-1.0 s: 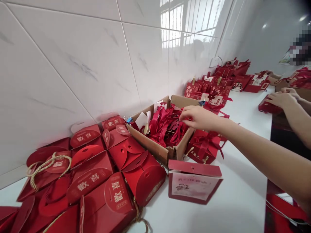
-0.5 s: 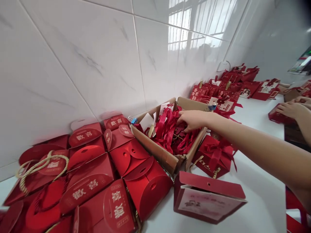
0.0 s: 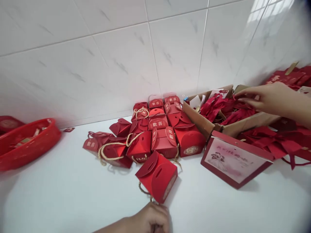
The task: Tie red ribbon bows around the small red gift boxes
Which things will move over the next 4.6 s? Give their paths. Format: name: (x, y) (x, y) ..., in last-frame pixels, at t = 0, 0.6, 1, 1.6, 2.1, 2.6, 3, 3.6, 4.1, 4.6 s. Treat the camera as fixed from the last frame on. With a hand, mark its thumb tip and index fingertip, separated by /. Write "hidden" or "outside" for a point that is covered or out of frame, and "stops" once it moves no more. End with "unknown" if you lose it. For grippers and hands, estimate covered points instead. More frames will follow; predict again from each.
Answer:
red gift box with pink picture panel: (236, 161) (236, 161) (232, 161) (229, 174) (227, 174) (226, 169) (226, 173) stops
dark red handle strap: hidden outside (282, 126) (259, 127) (255, 131) (267, 124) (222, 157) (217, 158) (219, 159) (220, 160)
left hand: outside (214, 212)/(209, 197) (223, 144)/(214, 127) (223, 176)/(242, 169) (222, 159)/(225, 150) (218, 161)/(230, 163) (218, 164)/(230, 161) (215, 164)/(221, 155) (215, 165)/(221, 156) (217, 166)/(224, 159)
right hand: (236, 100)/(234, 96) outside (304, 140)/(292, 136) (277, 141)/(270, 137) (269, 139)/(263, 135) (286, 139)/(281, 134) (246, 164)/(240, 169) (237, 160)/(234, 162) (238, 160)/(236, 161) (239, 159)/(239, 161)

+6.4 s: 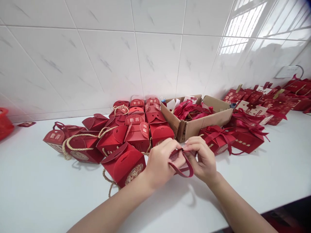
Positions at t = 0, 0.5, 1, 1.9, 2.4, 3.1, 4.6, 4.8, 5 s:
dark red handle strap: (185, 171) (184, 170) (185, 174) (188, 177) (176, 176) (169, 135) (174, 156) stops
left hand: (179, 152)/(181, 154) (179, 151)/(178, 152) (181, 153)/(179, 156) (179, 153)/(179, 157) (182, 166)/(185, 156) (179, 145)/(179, 148) (177, 154)/(184, 151) (175, 153)/(184, 150) (174, 152)/(183, 153)
right hand: (187, 150)/(185, 151) (187, 152)/(187, 148) (190, 153)/(189, 153) (191, 154)/(192, 158) (188, 153)/(191, 155) (181, 152)/(187, 149) (178, 166)/(184, 168) stops

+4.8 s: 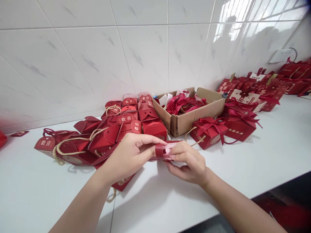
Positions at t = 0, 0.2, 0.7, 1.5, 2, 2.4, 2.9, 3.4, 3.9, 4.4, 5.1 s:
dark red handle strap: (160, 151) (160, 153) (160, 152) (159, 153) (157, 150) (157, 161) (157, 166) (157, 164) (157, 160) (157, 163) (157, 157)
left hand: (162, 149)/(171, 146) (161, 149)/(170, 149) (161, 148)/(167, 151) (158, 149)/(165, 150) (154, 145)/(164, 143) (157, 160)/(168, 161) (158, 167)/(168, 164) (158, 166)/(163, 158) (160, 157)/(164, 154) (161, 160)/(167, 160) (161, 154)/(166, 155)
right hand: (168, 162)/(170, 162) (167, 162)/(170, 162) (168, 161)/(171, 162) (168, 161)/(172, 164) (170, 160)/(174, 162) (167, 168)/(172, 170) (168, 173)/(170, 175) (169, 169)/(167, 173) (170, 166)/(169, 169) (170, 163)/(170, 167) (169, 157)/(170, 156)

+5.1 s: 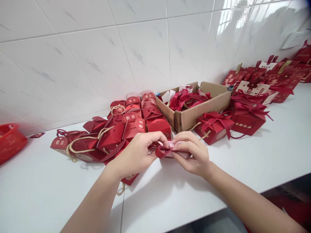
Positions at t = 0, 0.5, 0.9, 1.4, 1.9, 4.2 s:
red gift box with pink picture panel: (175, 152) (174, 153) (172, 157) (171, 158) (175, 155) hidden
dark red handle strap: (161, 152) (163, 149) (165, 145) (167, 139) (171, 130) hidden
left hand: (165, 150)/(170, 150) (162, 148)/(170, 147) (167, 146)/(171, 144) (170, 144)/(164, 133) (174, 136)/(167, 129) (202, 183)/(201, 171)
right hand: (173, 152)/(174, 151) (174, 149)/(173, 149) (176, 147)/(176, 146) (175, 147)/(179, 145) (176, 139)/(182, 139) unknown

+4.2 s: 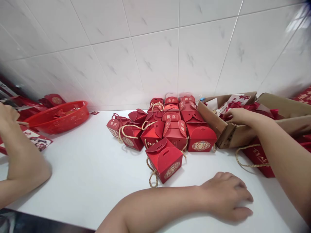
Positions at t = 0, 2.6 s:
left hand: (255, 217)/(252, 202) outside/(307, 159)

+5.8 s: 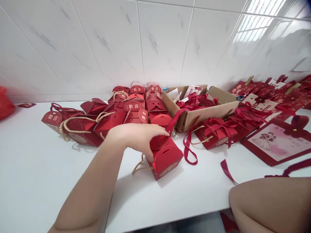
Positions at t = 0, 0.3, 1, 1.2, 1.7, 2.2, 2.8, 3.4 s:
small red gift box with rope handle: (164, 157) (165, 146) stops
left hand: (154, 161)/(169, 136) (171, 152)/(156, 138) (169, 147)/(160, 140) (168, 146)/(161, 140) (170, 144)/(161, 140) stops

